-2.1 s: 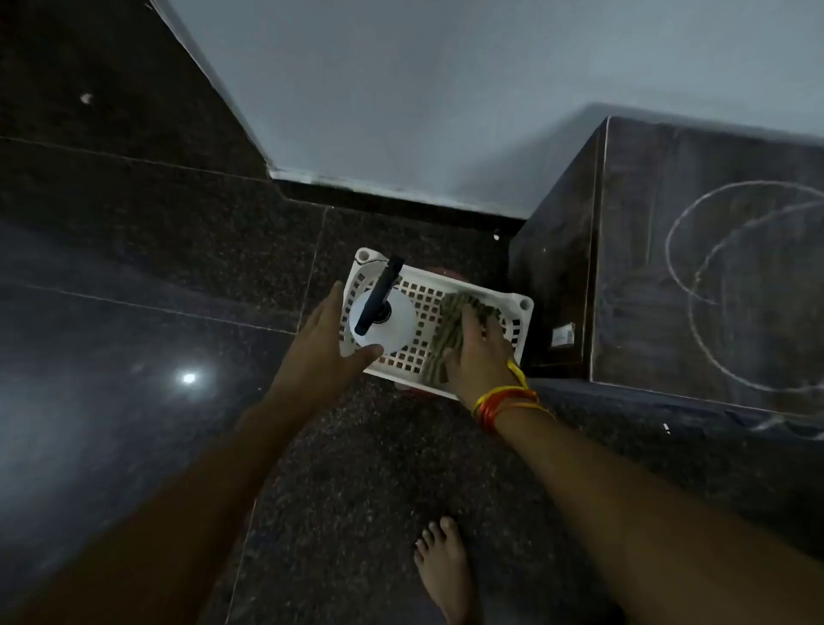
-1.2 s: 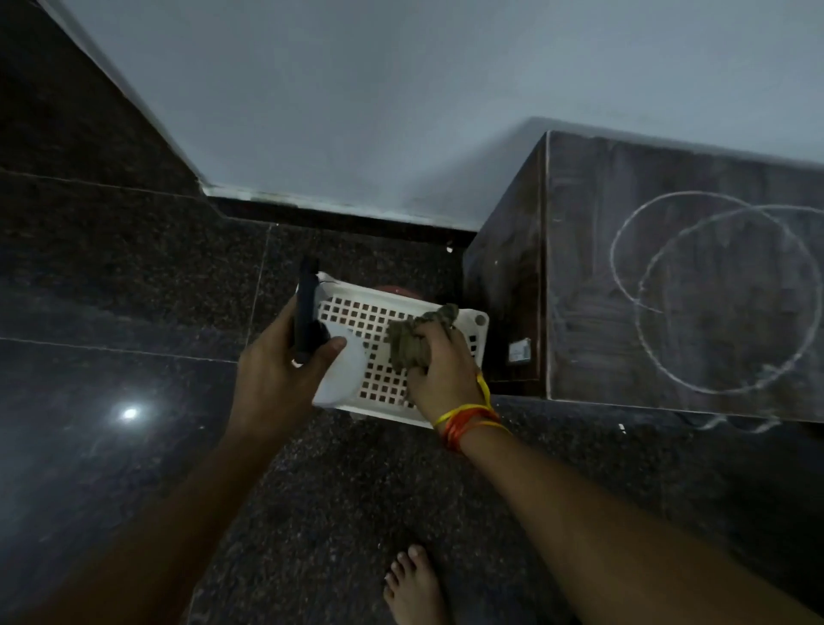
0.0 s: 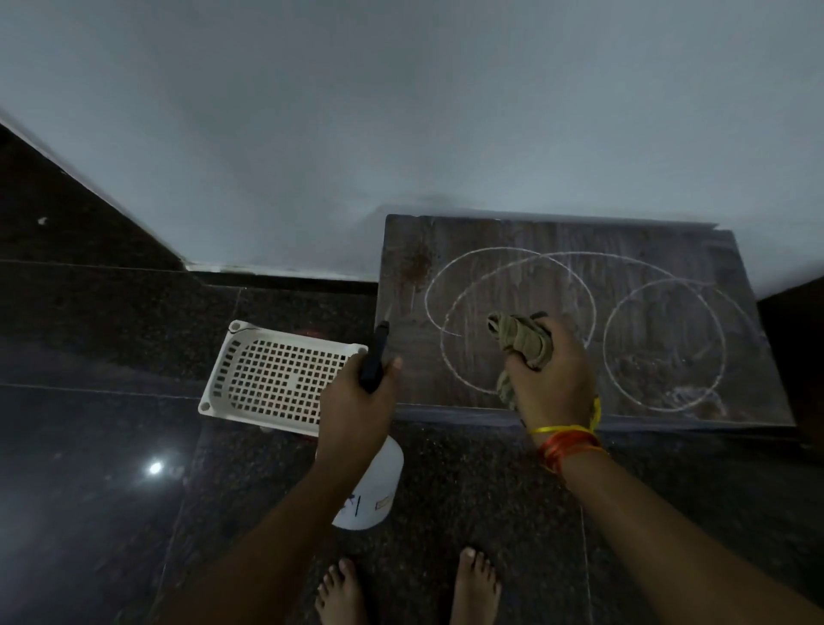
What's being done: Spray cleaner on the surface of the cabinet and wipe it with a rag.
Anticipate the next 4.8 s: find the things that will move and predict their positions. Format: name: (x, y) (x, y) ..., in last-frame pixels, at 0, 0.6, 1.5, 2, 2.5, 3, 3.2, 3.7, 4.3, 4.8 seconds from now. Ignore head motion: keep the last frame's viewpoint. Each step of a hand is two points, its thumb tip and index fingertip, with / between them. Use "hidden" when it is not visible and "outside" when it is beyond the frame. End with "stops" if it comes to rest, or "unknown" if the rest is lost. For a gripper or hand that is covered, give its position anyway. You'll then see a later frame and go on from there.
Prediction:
white spray bottle with black nozzle: (373, 474) (413, 517) (351, 551) (449, 492) (396, 534) (399, 543) (399, 541) (394, 585) (422, 534) (369, 421)
olive green rag: (521, 345) (583, 363) (566, 355) (643, 357) (646, 368) (564, 365) (547, 359) (537, 360) (513, 352) (458, 345)
left hand: (395, 357)/(393, 373) (465, 406)/(453, 419) (397, 443)/(399, 450) (506, 385)/(496, 398) (495, 481)/(483, 478) (410, 430)/(418, 433) (401, 419)/(407, 430) (416, 453)/(418, 461) (426, 423)/(427, 441) (376, 326)/(381, 342)
right hand: (507, 344)/(522, 322) (569, 362)/(587, 338) (554, 358)/(566, 334) (630, 356)/(646, 336) (630, 367)/(645, 353) (547, 366)/(565, 340) (536, 361)/(558, 324) (528, 363)/(549, 326) (496, 360)/(527, 329) (434, 369)/(449, 340)

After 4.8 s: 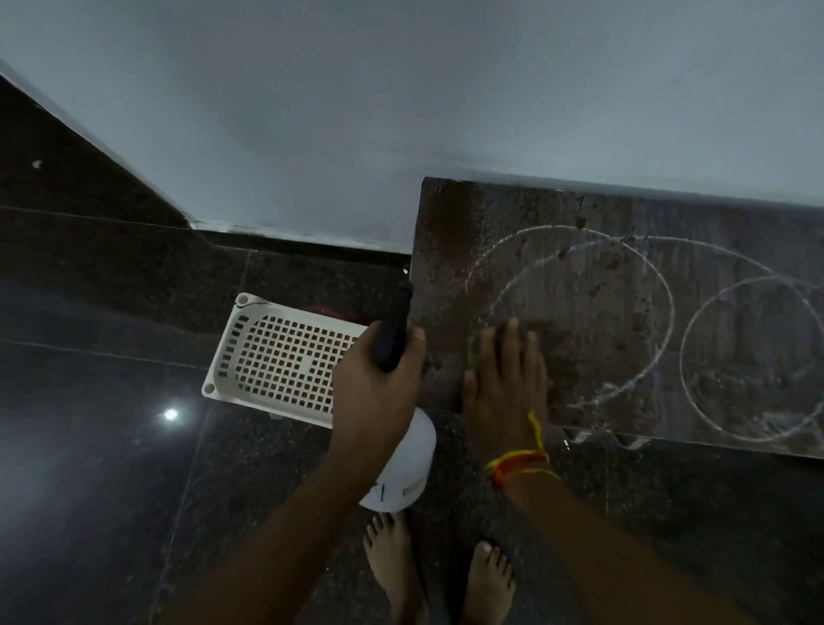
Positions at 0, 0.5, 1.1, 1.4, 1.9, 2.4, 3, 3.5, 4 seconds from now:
white spray bottle with black nozzle: (406, 454) (357, 430) (336, 410) (341, 395) (353, 356) (350, 328) (348, 322) (351, 334) (388, 337)
olive green rag: (505, 345) (452, 350) (432, 292) (435, 331) (436, 291) (438, 247) (438, 208) (488, 192) (510, 193)
left hand: (417, 330)/(423, 352) (369, 313)/(372, 335) (350, 295)/(359, 310) (354, 280)/(357, 301) (368, 249)/(371, 269) (365, 226)/(366, 249) (364, 220)/(366, 249) (368, 232)/(370, 258) (399, 234)/(401, 255)
right hand: (475, 373)/(493, 337) (421, 385)/(434, 342) (403, 321)/(418, 277) (405, 363)/(417, 324) (408, 316)/(422, 283) (414, 271)/(428, 237) (416, 234)/(429, 196) (467, 218)/(483, 182) (491, 215)/(505, 179)

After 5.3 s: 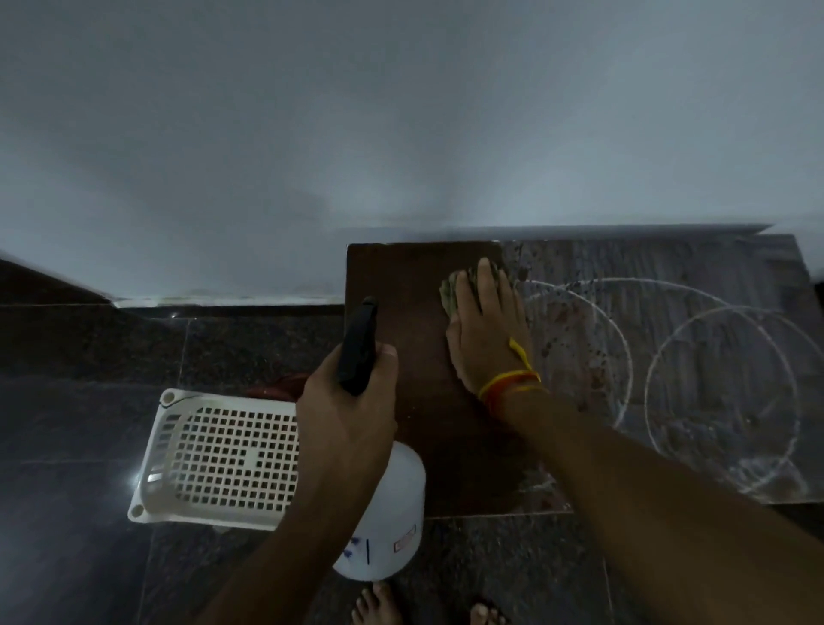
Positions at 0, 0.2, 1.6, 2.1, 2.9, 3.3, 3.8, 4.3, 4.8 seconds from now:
white spray bottle with black nozzle: (393, 503) (407, 526) (425, 611) outside outside outside outside (547, 621) (543, 605)
olive green rag: (474, 289) (482, 259) (505, 386) (512, 424) (529, 416) (547, 410) (558, 399) (566, 384) (571, 393)
left hand: (382, 346)/(389, 367) (392, 371)/(399, 394) (418, 423)/(424, 455) (417, 452)/(420, 486) (466, 465)/(471, 493) (498, 463)/(501, 486) (522, 457)/(528, 476) (526, 438)/(537, 459) (529, 426)/(540, 446)
right hand: (458, 320)/(466, 275) (467, 291)/(476, 248) (486, 422)/(491, 374) (496, 463)/(498, 414) (508, 453)/(515, 403) (524, 442)/(532, 393) (536, 432)/(540, 386) (543, 417)/(551, 370) (551, 431)/(557, 383)

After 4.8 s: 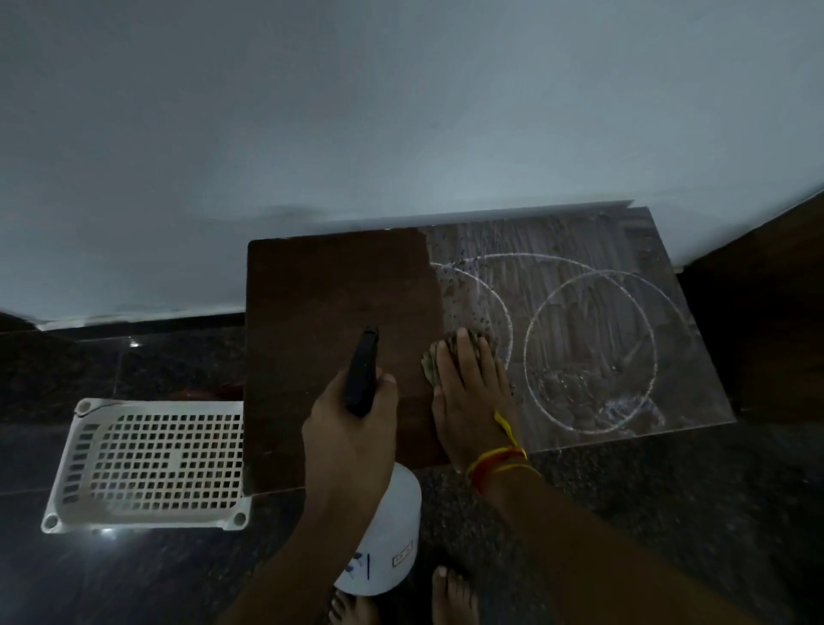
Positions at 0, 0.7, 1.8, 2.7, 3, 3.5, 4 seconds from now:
white spray bottle with black nozzle: (389, 522) (414, 486) (412, 411) (426, 380) (427, 383) (424, 390) (440, 417)
olive green rag: (458, 356) (450, 326) (446, 274) (440, 233) (444, 256) (420, 239) (460, 267)
left hand: (385, 372)/(391, 387) (398, 349)/(403, 360) (389, 294)/(395, 310) (395, 270)/(402, 282) (396, 277)/(403, 288) (388, 285)/(394, 297) (403, 293)/(409, 308)
right hand: (443, 392)/(447, 349) (433, 359)/(440, 316) (429, 306)/(436, 265) (427, 257)/(428, 221) (429, 286)/(430, 247) (403, 268)/(402, 229) (446, 295)/(448, 261)

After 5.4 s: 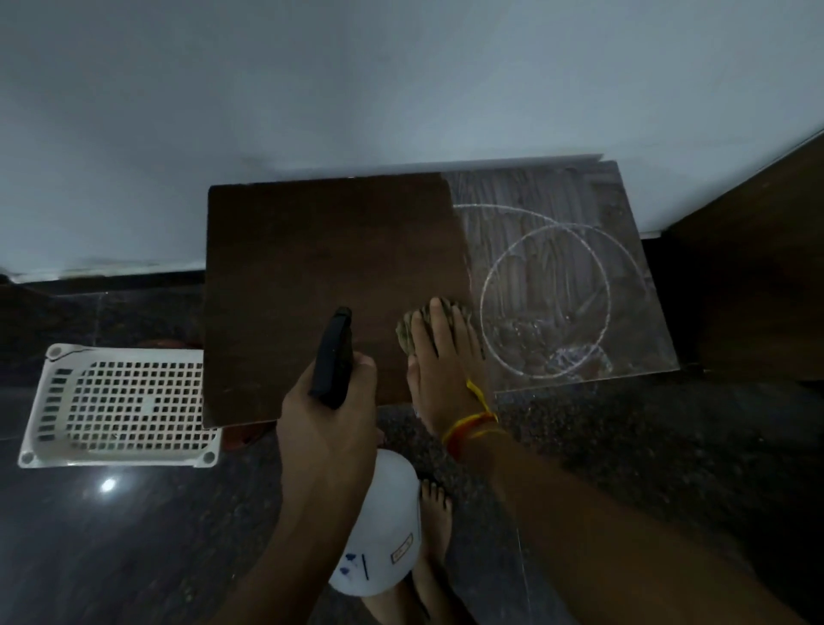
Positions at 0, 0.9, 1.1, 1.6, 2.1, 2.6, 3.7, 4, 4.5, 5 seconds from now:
white spray bottle with black nozzle: (386, 515) (451, 560) (494, 549) (568, 531) (619, 472) (656, 482) (422, 468) (387, 484) (384, 492) (461, 478)
olive green rag: (434, 327) (480, 335) (582, 310) (669, 300) (691, 305) (707, 297) (673, 289) (666, 284) (664, 281) (679, 283)
left hand: (361, 356)/(368, 368) (445, 387)/(452, 409) (485, 390)/(496, 408) (566, 382)/(578, 403) (612, 317)/(612, 345) (655, 325)/(666, 357) (557, 417)/(534, 405) (525, 430)/(502, 413) (520, 442)/(506, 418) (601, 431)/(582, 410)
right hand: (416, 359)/(422, 316) (488, 362)/(483, 331) (585, 338)/(583, 298) (668, 326)/(669, 291) (696, 335)/(694, 295) (710, 326)/(711, 288) (668, 308)/(668, 277) (661, 306)/(661, 272) (658, 303)/(657, 270) (678, 307)/(676, 274)

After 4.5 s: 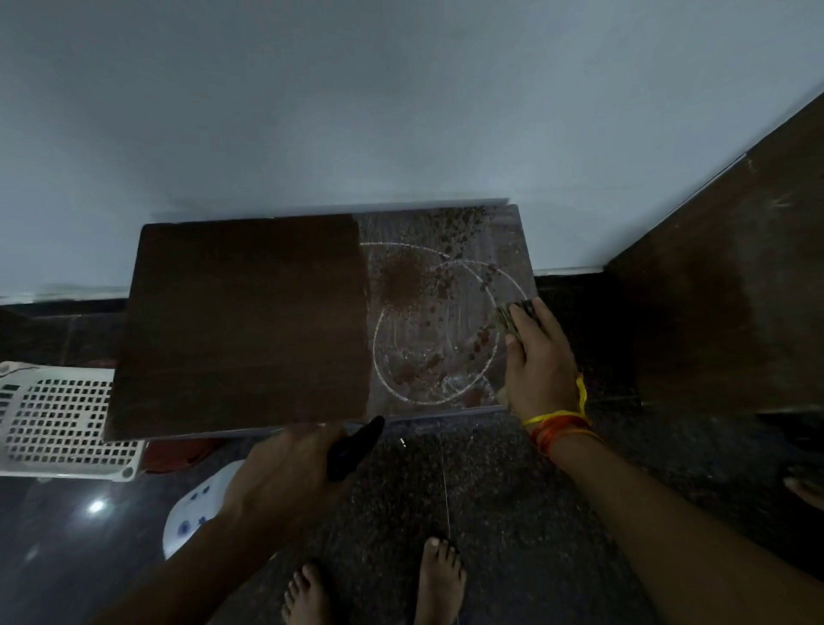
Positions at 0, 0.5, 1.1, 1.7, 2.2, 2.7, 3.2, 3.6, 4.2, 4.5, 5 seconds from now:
white spray bottle with black nozzle: (212, 503) (289, 492) (356, 468) (424, 493) (394, 511) (345, 492) (327, 463) (308, 461) (299, 453) (295, 454) (296, 446)
olive green rag: (519, 316) (533, 318) (565, 315) (548, 313) (491, 322) (410, 347) (399, 331) (389, 347) (388, 345) (386, 327) (384, 313)
left hand: (361, 462)/(359, 440) (433, 454)/(424, 434) (475, 391)/(463, 392) (447, 363)/(447, 382) (408, 386)/(410, 401) (350, 378)/(351, 393) (335, 356)/(338, 369) (322, 352)/(320, 365) (311, 339)/(313, 353) stops
right hand: (511, 336)/(516, 306) (529, 340)/(533, 309) (564, 336)/(570, 307) (542, 332)/(546, 302) (481, 339)/(488, 310) (387, 383)/(399, 348) (379, 364)/(390, 325) (367, 379)/(379, 344) (366, 376)/(376, 341) (367, 359)/(380, 324) (364, 344)/(375, 309)

